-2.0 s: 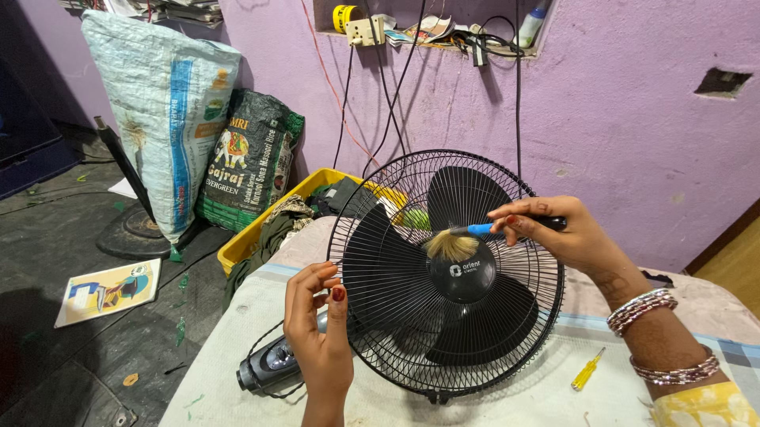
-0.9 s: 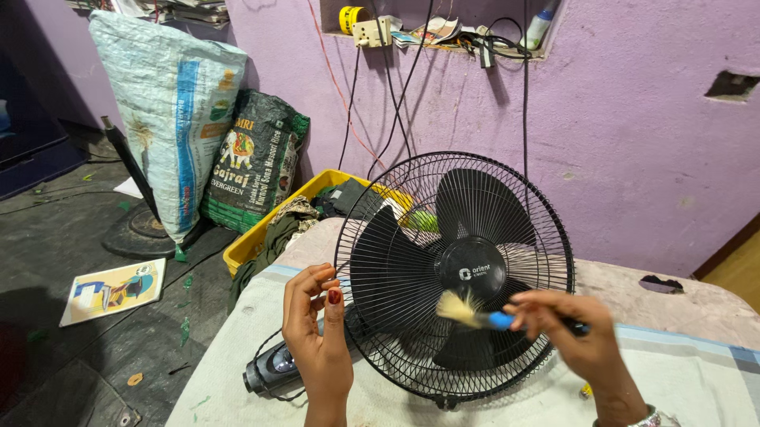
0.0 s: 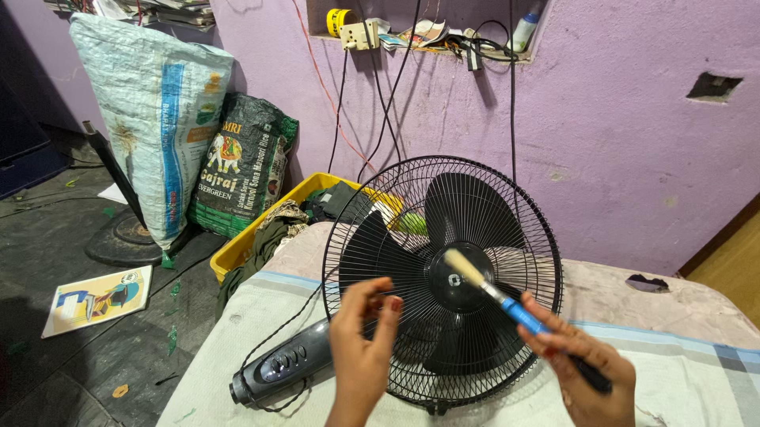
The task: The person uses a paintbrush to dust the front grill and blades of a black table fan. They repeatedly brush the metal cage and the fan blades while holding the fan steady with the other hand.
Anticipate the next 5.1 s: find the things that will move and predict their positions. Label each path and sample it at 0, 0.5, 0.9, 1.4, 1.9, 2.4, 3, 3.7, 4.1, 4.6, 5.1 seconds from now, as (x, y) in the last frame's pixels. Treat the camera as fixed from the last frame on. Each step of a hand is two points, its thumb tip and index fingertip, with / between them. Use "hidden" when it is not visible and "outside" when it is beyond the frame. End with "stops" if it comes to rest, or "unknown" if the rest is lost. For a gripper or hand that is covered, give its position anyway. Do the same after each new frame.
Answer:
paintbrush with blue and black handle: (520, 314) (476, 355) (496, 310) (474, 313) (485, 319) (488, 331) (489, 339) (508, 346) (546, 330) (512, 350) (550, 335)
left hand: (394, 300)/(388, 285) (439, 316)/(408, 273) (423, 304)/(364, 264) (444, 327)/(413, 288) (446, 334)/(413, 291) (447, 337)/(412, 292) stops
right hand: (550, 350)/(541, 339) (487, 372)/(486, 350) (498, 324)/(500, 302) (470, 331)/(475, 308) (487, 336)/(487, 313) (490, 347)/(485, 326) (491, 355)/(483, 337) (512, 361)/(508, 340) (547, 337)/(554, 324) (513, 360)/(509, 337) (551, 341)/(558, 331)

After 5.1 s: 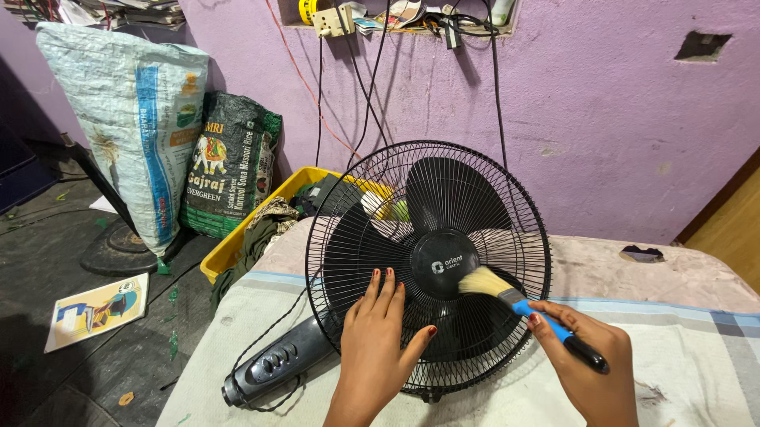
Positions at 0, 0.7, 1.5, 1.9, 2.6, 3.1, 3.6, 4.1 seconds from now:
paintbrush with blue and black handle: (532, 313) (514, 348) (483, 339) (533, 306) (538, 299) (476, 323) (542, 293) (447, 323)
left hand: (431, 327)/(395, 286) (432, 328)/(396, 286) (430, 330)/(397, 285) (430, 329)/(394, 287) (416, 333)/(396, 291) stops
right hand: (533, 319)/(540, 309) (520, 347)/(508, 335) (485, 350)/(476, 332) (528, 308)/(529, 292) (543, 302)/(539, 287) (484, 326)/(470, 315) (540, 289)/(538, 275) (450, 335)/(442, 319)

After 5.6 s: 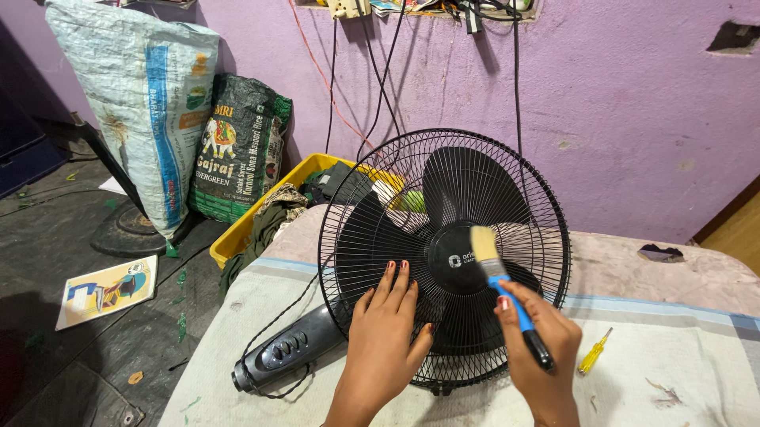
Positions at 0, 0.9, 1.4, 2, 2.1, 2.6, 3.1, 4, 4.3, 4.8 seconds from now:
paintbrush with blue and black handle: (507, 294) (504, 278) (497, 288) (491, 269) (477, 267) (475, 260) (503, 254) (460, 298) (467, 270) (548, 249)
right hand: (505, 299)/(508, 280) (502, 289)/(507, 271) (499, 294)/(492, 284) (476, 287)/(478, 274) (460, 298)/(462, 275) (463, 294)/(464, 270) (516, 277)/(526, 277) (492, 331)/(480, 326) (491, 300)/(481, 297) (537, 274)/(534, 267)

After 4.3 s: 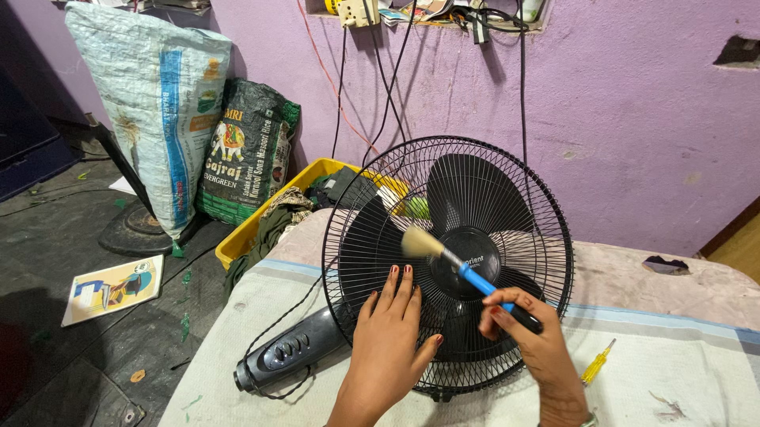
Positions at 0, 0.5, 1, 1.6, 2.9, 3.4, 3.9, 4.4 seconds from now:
paintbrush with blue and black handle: (473, 278) (555, 259) (478, 282) (516, 269) (500, 287) (490, 291) (468, 292) (535, 277)
right hand: (496, 308)/(486, 304) (543, 284)/(540, 277) (497, 318)/(486, 309) (515, 303)/(513, 303) (512, 321)/(513, 322) (503, 320)/(500, 324) (476, 332)/(472, 333) (529, 309)/(524, 305)

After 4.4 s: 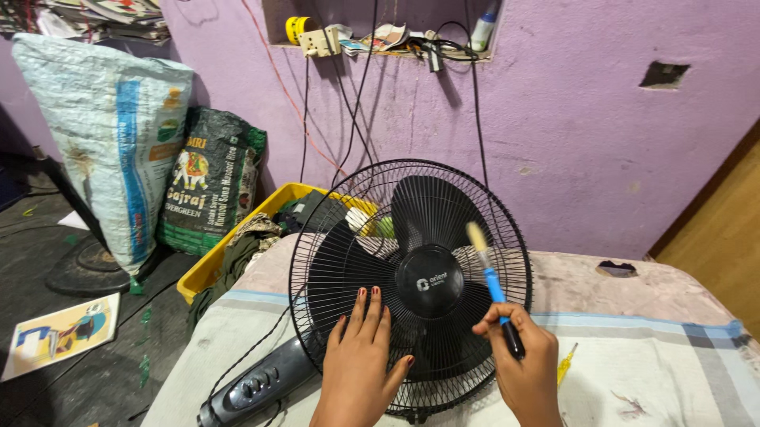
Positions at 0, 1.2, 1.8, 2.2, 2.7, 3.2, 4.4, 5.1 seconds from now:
paintbrush with blue and black handle: (494, 288) (473, 304) (477, 295) (450, 331) (471, 329) (463, 346) (461, 324) (475, 323)
left hand: (408, 359)/(383, 306) (408, 356)/(383, 304) (408, 354)/(380, 306) (409, 356)/(379, 305) (431, 371)/(422, 308) (440, 394)/(437, 325) (434, 397)/(411, 328) (445, 400)/(409, 313)
right hand: (491, 320)/(486, 316) (529, 323)/(506, 340) (498, 324)/(486, 331) (511, 343)/(477, 356) (537, 352)/(496, 356) (512, 370)/(479, 371) (477, 344)/(464, 353) (492, 346)/(482, 356)

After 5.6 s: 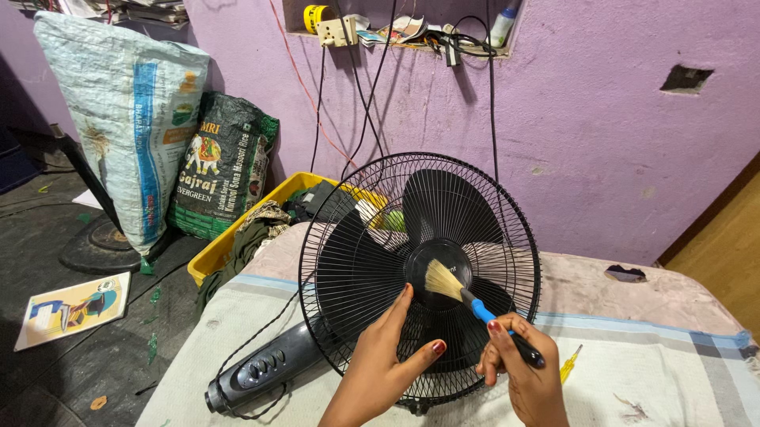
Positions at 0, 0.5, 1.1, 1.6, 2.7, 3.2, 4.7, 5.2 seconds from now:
paintbrush with blue and black handle: (482, 311) (497, 331) (469, 347) (437, 372) (442, 373) (454, 337) (382, 378) hidden
left hand: (442, 344)/(403, 289) (438, 345)/(429, 296) (354, 339)/(386, 277) (320, 341)/(389, 270) (326, 326)/(382, 266) (352, 304)/(393, 276) (311, 301)/(373, 263) (296, 294)/(366, 259)
right hand: (499, 326)/(488, 335) (518, 361)/(514, 378) (477, 407)/(493, 418) (480, 413)/outside (484, 410)/outside (440, 389)/(459, 392) outside unknown

